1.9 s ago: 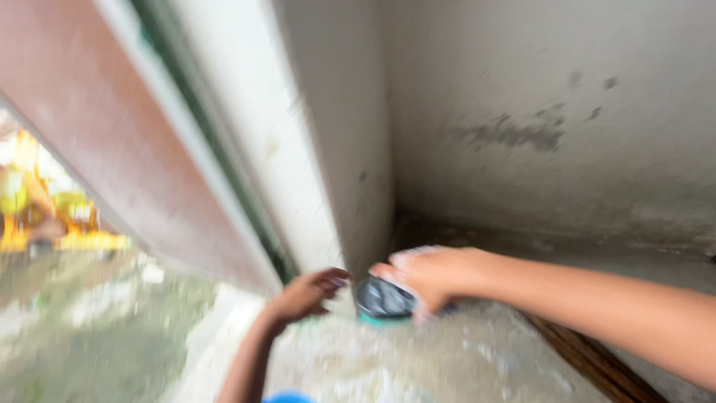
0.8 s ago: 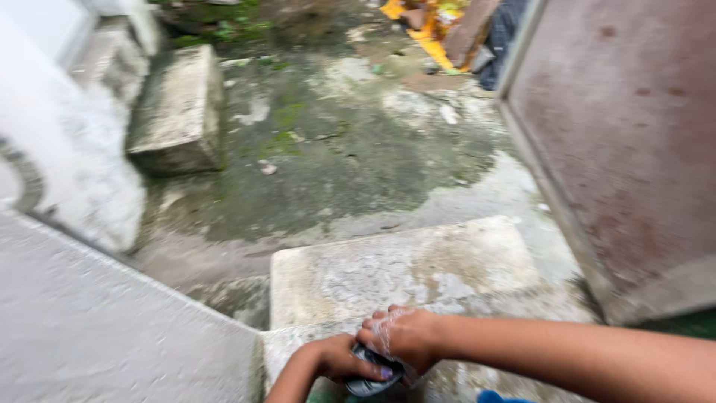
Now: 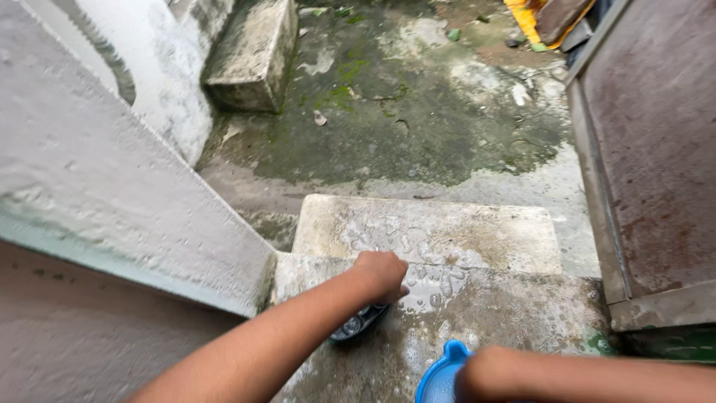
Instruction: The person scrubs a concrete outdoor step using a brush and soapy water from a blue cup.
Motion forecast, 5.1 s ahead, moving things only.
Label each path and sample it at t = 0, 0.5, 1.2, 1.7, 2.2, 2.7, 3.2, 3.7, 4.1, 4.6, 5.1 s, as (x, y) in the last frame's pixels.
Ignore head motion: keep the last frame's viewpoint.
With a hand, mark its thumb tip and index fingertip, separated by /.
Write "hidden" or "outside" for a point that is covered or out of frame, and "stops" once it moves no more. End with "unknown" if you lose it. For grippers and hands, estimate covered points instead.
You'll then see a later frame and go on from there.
black oval scrub brush: (358, 319) (366, 303) (366, 303) (366, 303) (363, 268) (413, 217) (338, 270) (314, 209) (338, 212) (451, 219) (454, 231)
left hand: (401, 294)/(392, 277) (430, 286)/(426, 286) (385, 167)/(386, 175) (354, 198)/(357, 191) (344, 219)/(338, 207) (339, 244)/(324, 224) (319, 234)/(298, 212) (310, 217)/(297, 198) (318, 231)/(317, 206) (336, 252)/(333, 220) (340, 256)/(330, 223)
right hand: (468, 400)/(451, 383) (445, 393)/(454, 392) (413, 162)/(406, 169) (390, 248)/(356, 225) (383, 282)/(346, 253) (397, 230)/(403, 203) (348, 241)/(341, 226) (311, 216)/(312, 201) (343, 220)/(342, 215) (428, 227)/(437, 232) (441, 244)/(463, 213)

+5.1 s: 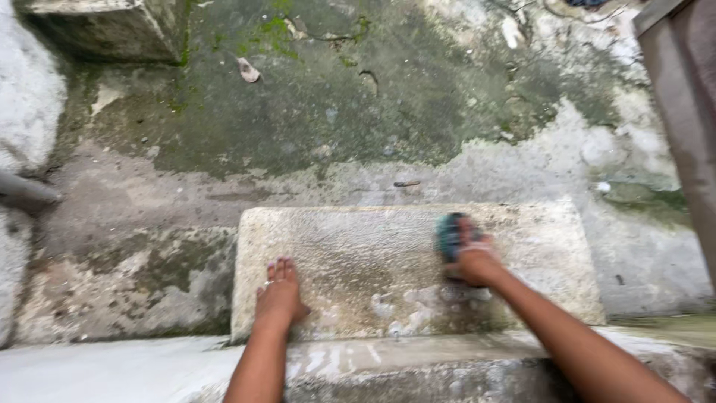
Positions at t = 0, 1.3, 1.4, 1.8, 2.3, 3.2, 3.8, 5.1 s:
black oval scrub brush: (456, 245) (230, 314) (229, 312) (222, 303) (518, 203) (415, 215) (490, 231) (439, 324)
left hand: (308, 313)/(286, 260) (264, 265)/(239, 219) (264, 262)/(239, 220) (264, 262)/(244, 227) (294, 288)/(285, 245) (410, 278)/(364, 216) (399, 278)/(359, 221) (372, 278)/(353, 243)
right hand: (445, 270)/(470, 223) (251, 311)/(232, 299) (273, 287)/(260, 262) (246, 295)/(236, 261) (481, 208)/(493, 198) (425, 227)/(441, 191) (493, 248)/(515, 208) (456, 340)/(428, 315)

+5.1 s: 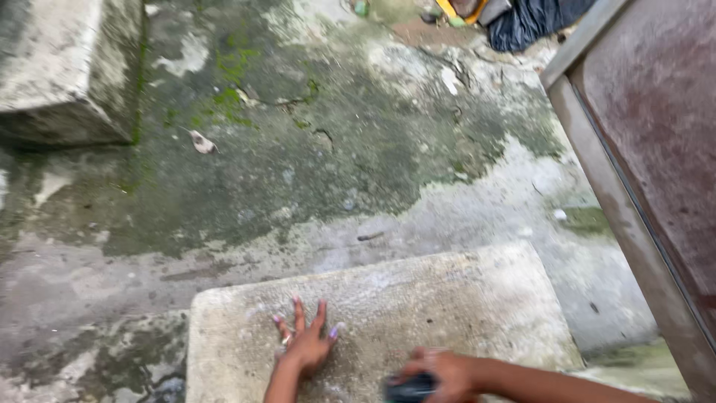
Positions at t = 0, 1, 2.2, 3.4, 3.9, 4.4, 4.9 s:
black oval scrub brush: (412, 388) outside outside (208, 299) (357, 249) (287, 377) (418, 321)
left hand: (341, 341)/(319, 305) (259, 401)/(256, 378) (275, 402)/(251, 358) (289, 397)/(270, 361) (287, 393)/(272, 358) (277, 393)/(269, 359) (274, 391)/(272, 363)
right hand: outside/(401, 377) outside outside (217, 321)/(201, 293) (344, 266)/(357, 241) (313, 375)/(314, 338) (396, 331)/(418, 323)

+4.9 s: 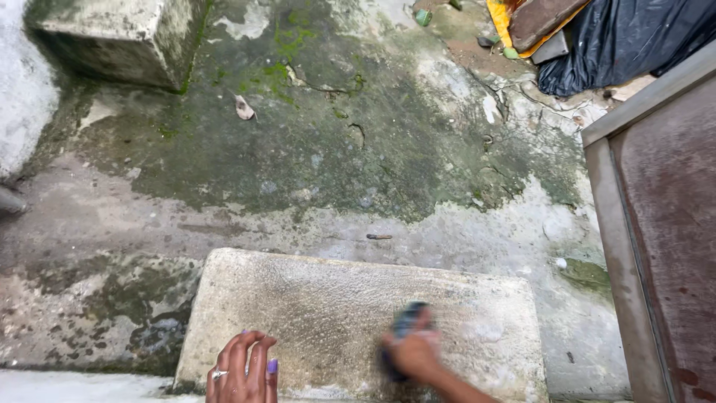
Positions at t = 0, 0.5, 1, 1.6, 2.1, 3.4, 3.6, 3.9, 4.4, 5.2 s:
black oval scrub brush: (406, 336) (494, 362) (337, 283) (502, 288) (436, 276) (321, 369) (202, 317) (198, 360) (277, 303) (402, 283)
right hand: (384, 339)/(405, 337) (480, 383)/(499, 354) (346, 300)/(362, 255) (472, 287)/(515, 274) (433, 301)/(443, 282) (350, 378)/(298, 370) (226, 322)/(190, 314) (222, 354)/(172, 352) (300, 323)/(281, 296) (390, 311)/(413, 262)

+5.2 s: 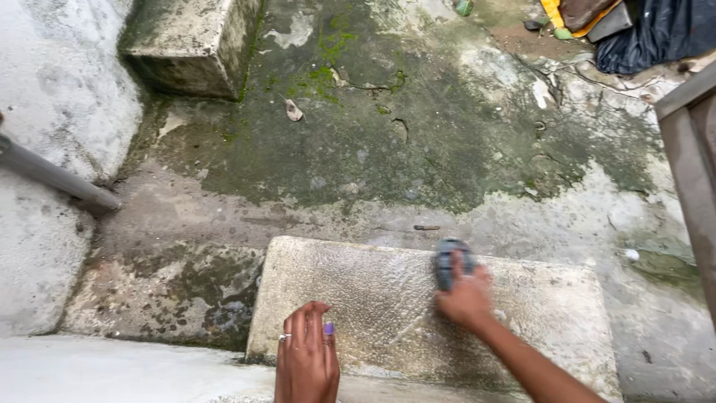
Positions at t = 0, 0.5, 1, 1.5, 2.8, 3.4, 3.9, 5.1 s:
black oval scrub brush: (453, 270) (487, 316) (385, 339) (532, 339) (361, 328) (409, 393) (347, 400) outside
left hand: (325, 325)/(322, 309) (324, 329)/(324, 315) (326, 331)/(324, 319) (326, 327)/(324, 322) (325, 327)/(323, 317) (305, 328)/(316, 317) (351, 264)/(363, 268) outside/(532, 375)
right hand: (442, 297)/(464, 249) (480, 342)/(500, 281) (377, 370)/(391, 295) (513, 360)/(538, 297) (352, 351)/(368, 291) outside/(407, 340) outside/(375, 365) outside

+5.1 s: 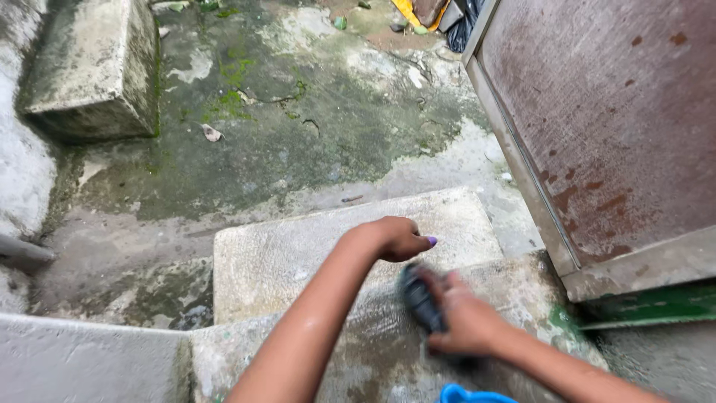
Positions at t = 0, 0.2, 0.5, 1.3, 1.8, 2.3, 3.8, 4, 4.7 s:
black oval scrub brush: (425, 302) (435, 277) (483, 344) (447, 340) (403, 280) (359, 276) (329, 228) (335, 209) (276, 273)
blue plastic mug: (475, 397) (475, 397) (475, 397) (475, 397) (475, 397) (475, 397) (443, 388) (382, 267) (348, 253)
left hand: (438, 242)/(413, 241) (451, 229)/(428, 231) (446, 233)/(423, 234) (344, 288)/(334, 280) (346, 280)/(328, 285) (320, 293)/(302, 301) (335, 227)/(318, 217) (347, 212)/(330, 203) (282, 267)/(253, 272)
right hand: (437, 346)/(429, 271) (446, 309)/(441, 247) (499, 372)/(486, 298) (473, 361)/(446, 295) (411, 311)/(402, 251) (372, 299)/(348, 257) (410, 344)/(402, 344) (374, 221)/(360, 221) (358, 232)/(351, 229)

